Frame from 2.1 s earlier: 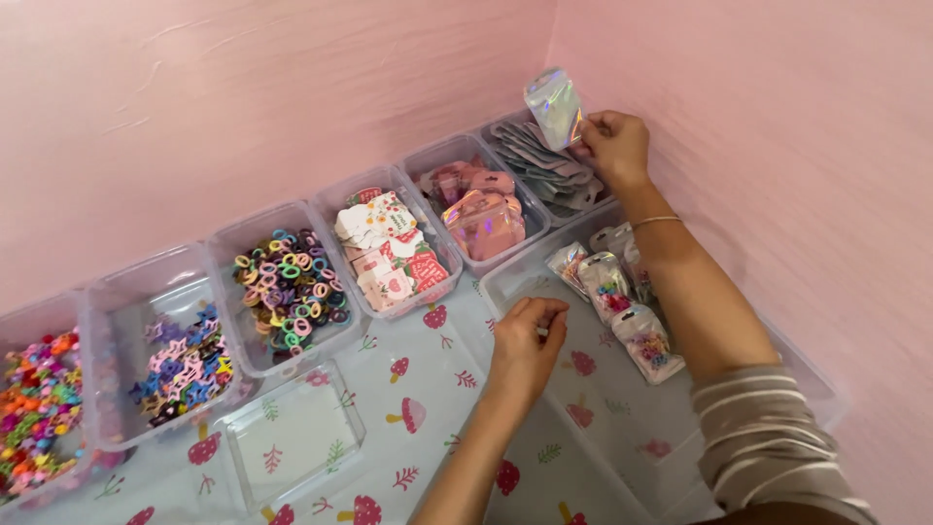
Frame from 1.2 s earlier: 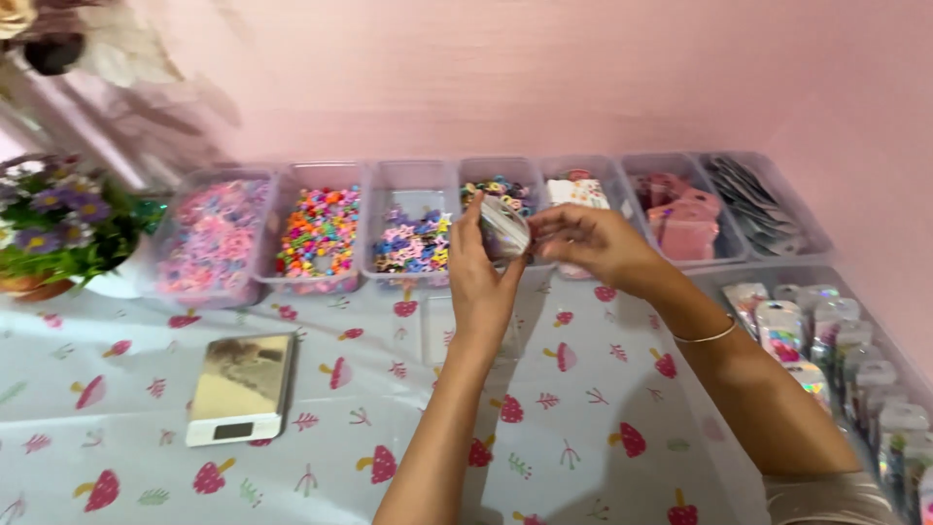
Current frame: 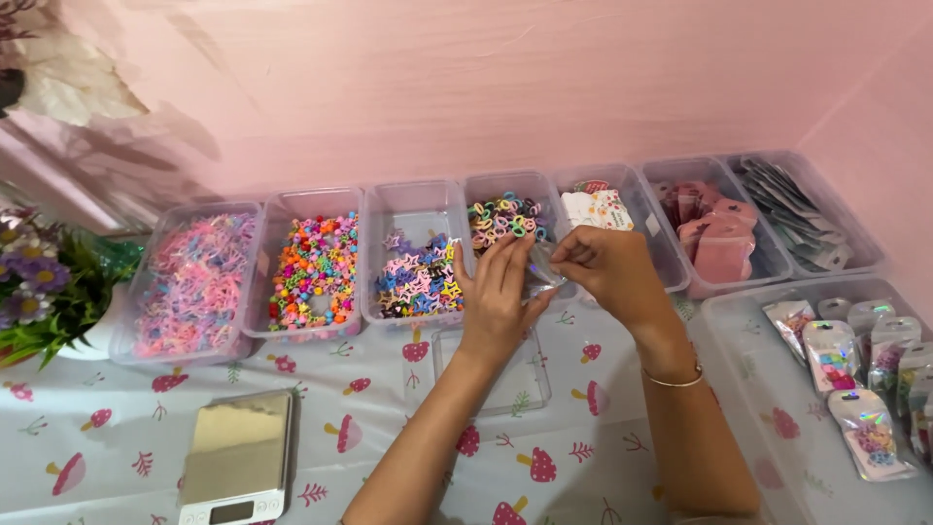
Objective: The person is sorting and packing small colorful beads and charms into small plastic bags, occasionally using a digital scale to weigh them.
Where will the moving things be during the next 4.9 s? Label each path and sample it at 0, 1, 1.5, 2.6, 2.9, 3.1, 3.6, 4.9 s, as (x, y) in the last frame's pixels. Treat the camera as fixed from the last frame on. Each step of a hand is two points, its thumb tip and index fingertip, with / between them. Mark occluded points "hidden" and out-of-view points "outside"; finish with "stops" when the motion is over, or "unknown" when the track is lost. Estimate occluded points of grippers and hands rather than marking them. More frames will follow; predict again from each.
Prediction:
holographic zip pouch: (539, 268) (551, 266) (569, 259) (580, 266) (581, 266) (580, 268) (582, 272) (383, 337)
small white card with pink print: (609, 272) (609, 272) (609, 272) (623, 254) (619, 254) (605, 259) (594, 267) (379, 334)
left hand: (557, 285)/(530, 237) (556, 296)/(541, 227) (582, 282)/(563, 231) (586, 291)/(573, 242) (587, 292)/(574, 241) (592, 290)/(575, 241) (592, 293)/(581, 239) (407, 350)/(354, 310)
right hand: (555, 266)/(556, 259) (562, 267)/(558, 270) (632, 230)/(628, 223) (631, 257)/(635, 249) (636, 254)/(639, 245) (621, 253)/(629, 248) (610, 263)/(612, 257) (371, 325)/(384, 327)

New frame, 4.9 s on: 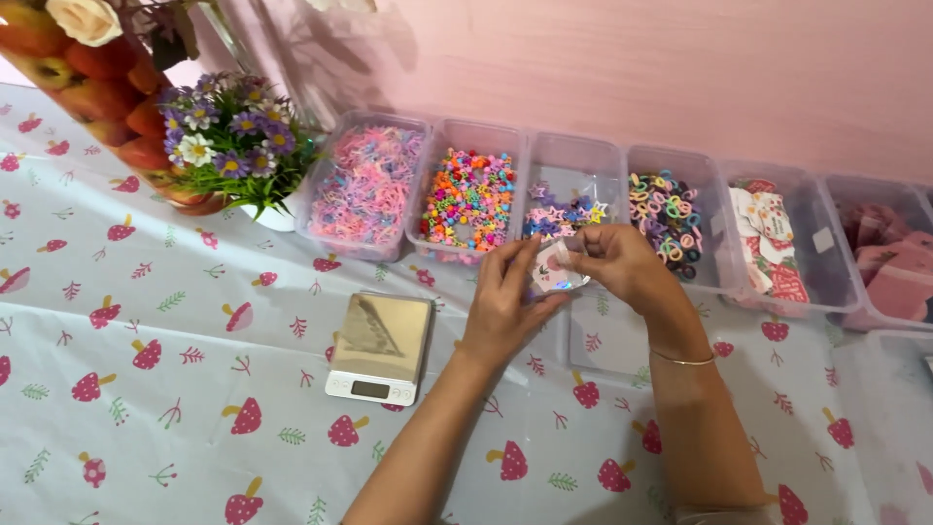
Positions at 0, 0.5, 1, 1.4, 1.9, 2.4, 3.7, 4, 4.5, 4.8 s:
left hand: (570, 290)/(537, 238) (567, 292)/(534, 248) (566, 294)/(535, 249) (572, 300)/(549, 260) (573, 302)/(551, 260) (565, 299)/(516, 237) (538, 281)/(485, 234) (549, 287)/(496, 237) (565, 305)/(549, 257) (563, 304)/(547, 259)
right hand: (547, 257)/(561, 262) (570, 265)/(572, 281) (572, 275)/(557, 267) (563, 285)/(561, 274) (561, 294)/(578, 291) (560, 282)/(572, 278) (568, 289)/(565, 277) (569, 286)/(566, 275) (572, 290)/(565, 281) (574, 289)/(566, 284)

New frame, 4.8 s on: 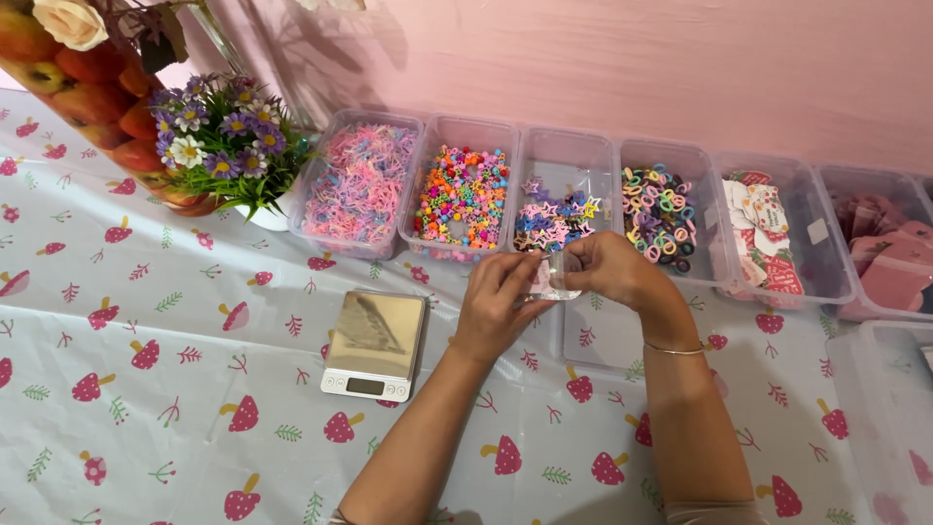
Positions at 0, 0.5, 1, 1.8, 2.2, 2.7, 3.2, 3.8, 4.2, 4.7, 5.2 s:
holographic zip pouch: (550, 276) (540, 268) (541, 271) (508, 252) (472, 236) (467, 238) (453, 240) stops
small white card with pink print: (544, 277) (535, 268) (535, 273) (502, 258) (465, 245) (461, 247) (448, 248) stops
left hand: (556, 299)/(539, 254) (525, 273)/(492, 229) (555, 291)/(525, 241) (521, 268)/(484, 229) (483, 251)/(443, 220) (484, 250)/(438, 225) (476, 249)/(425, 230) stops
right hand: (568, 284)/(560, 279) (572, 276)/(563, 268) (558, 277)/(560, 276) (528, 249)/(523, 245) (490, 215)/(478, 211) (498, 171)/(495, 169) (485, 187)/(478, 186) (482, 187)/(475, 189) (487, 182)/(483, 186) (473, 218)/(468, 212) (479, 222)/(474, 218)

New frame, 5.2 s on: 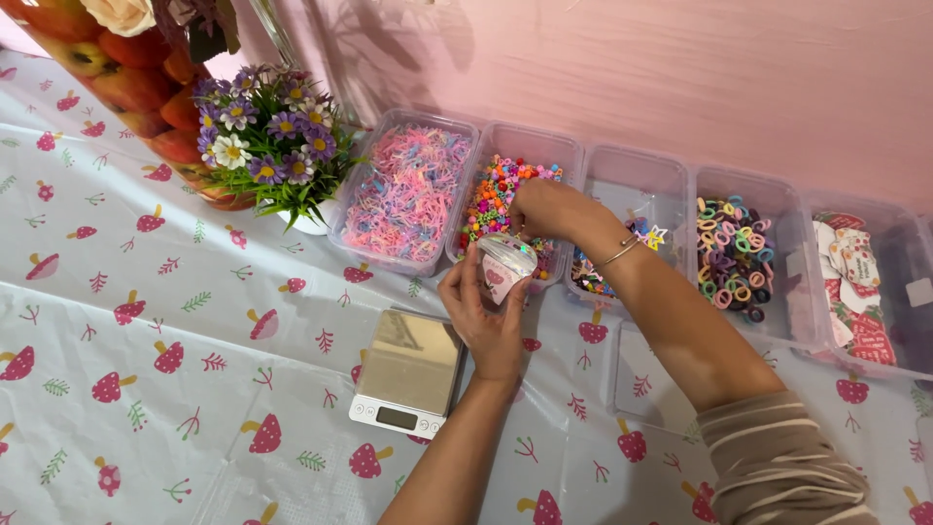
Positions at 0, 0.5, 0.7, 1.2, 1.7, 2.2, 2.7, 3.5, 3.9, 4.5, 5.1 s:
holographic zip pouch: (501, 267) (511, 265) (517, 265) (524, 274) stops
small white card with pink print: (497, 276) (503, 274) (510, 274) (517, 280) (516, 284) stops
yellow beads: hidden (530, 204) (534, 222) (525, 251) (523, 255) (526, 265) (525, 266) (530, 268) (522, 267) stops
left hand: (526, 278)/(471, 249) (530, 279)/(481, 248) (531, 281)/(487, 250) (538, 284)/(501, 256) (541, 288)/(501, 257) (545, 287)/(502, 255) (543, 286)/(499, 256) (546, 287)/(501, 256) (544, 289)/(502, 259) (552, 291)/(506, 257) (544, 289)/(498, 257)
right hand: (524, 241)/(519, 235) (531, 213)/(528, 206) (535, 228)/(533, 217) (532, 259)/(533, 253) (532, 265)/(529, 262) (544, 256)/(532, 255) (538, 259)/(532, 253) (553, 258)/(542, 259) (540, 270)/(534, 246) (556, 266)/(551, 241) (544, 284)/(545, 262)

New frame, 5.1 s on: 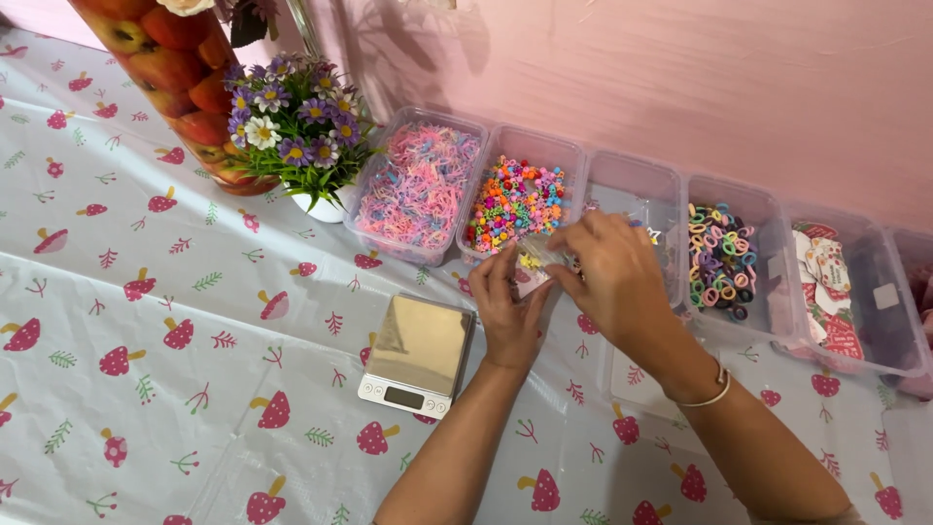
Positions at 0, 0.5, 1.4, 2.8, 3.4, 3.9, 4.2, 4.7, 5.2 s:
holographic zip pouch: (534, 265) (544, 256) (561, 255) (563, 263) (555, 257) (553, 262) (552, 259) (558, 272) (550, 267)
small white card with pink print: (529, 274) (538, 266) (554, 264) (555, 267) (549, 263) (546, 266) (550, 263) (553, 281) (540, 275)
yellow beads: (531, 261) (548, 252) (569, 247) (560, 264) (550, 261) (548, 265) (546, 266) (542, 288) (530, 285)
left hand: (551, 277)/(511, 245) (560, 282)/(499, 238) (550, 275)/(505, 241) (539, 279)/(531, 247) (532, 276)/(521, 247) (527, 275)/(522, 254) (526, 276)/(512, 244) (586, 296)/(543, 246) (566, 284)/(527, 244)
right hand: (554, 271)/(556, 249) (564, 264)/(566, 253) (585, 266)/(581, 238) (582, 271)/(572, 260) (577, 256)/(580, 241) (584, 267)/(580, 253) (581, 264)/(578, 251) (572, 284)/(566, 275) (583, 247)/(578, 238)

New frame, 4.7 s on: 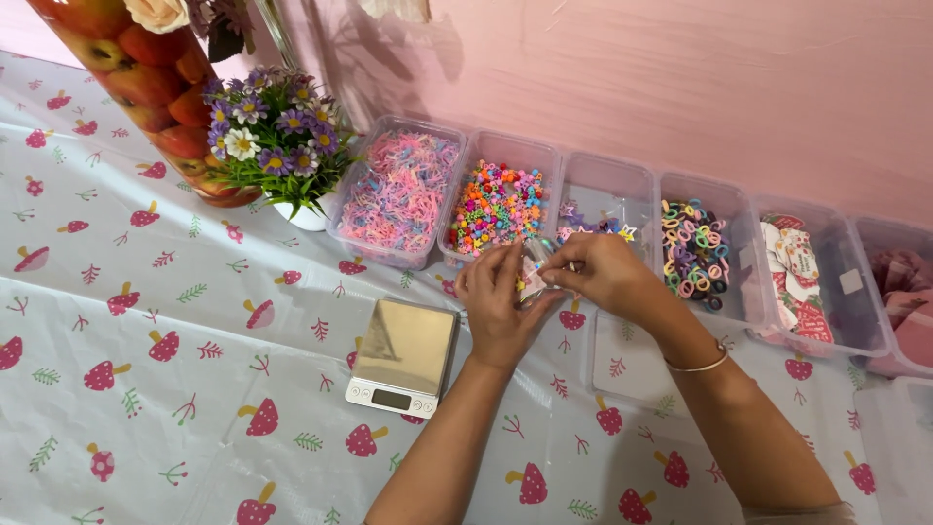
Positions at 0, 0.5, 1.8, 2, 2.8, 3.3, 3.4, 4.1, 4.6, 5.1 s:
holographic zip pouch: (535, 268) (527, 263) (521, 262) (523, 263) (520, 260) (515, 259) (515, 259) (509, 257) (512, 260) (515, 267)
small white card with pink print: (531, 277) (518, 272) (514, 269) (515, 271) (512, 269) (509, 268) (509, 268) (504, 266) (506, 269) (510, 276)
yellow beads: (520, 284) (508, 282) (503, 279) (504, 281) (501, 279) (497, 277) (497, 277) (493, 277) (495, 278) (500, 284)
green beads: hidden hidden hidden hidden hidden hidden hidden (477, 182) (516, 233) (514, 250)
left hand: (563, 290)/(519, 243) (544, 280)/(503, 241) (538, 275)/(500, 240) (539, 276)/(503, 241) (534, 274)/(498, 241) (530, 272)/(492, 241) (530, 272)/(492, 241) (527, 269)/(487, 238) (527, 270)/(489, 238) (534, 277)/(499, 243)
right hand: (550, 279)/(544, 271) (557, 242)/(553, 234) (486, 200)/(470, 209) (487, 194)/(479, 195) (477, 208)/(476, 207) (482, 225)/(478, 222) (483, 225)/(478, 220) (479, 194)/(477, 185) (529, 246)/(524, 213) (530, 260)/(518, 234)

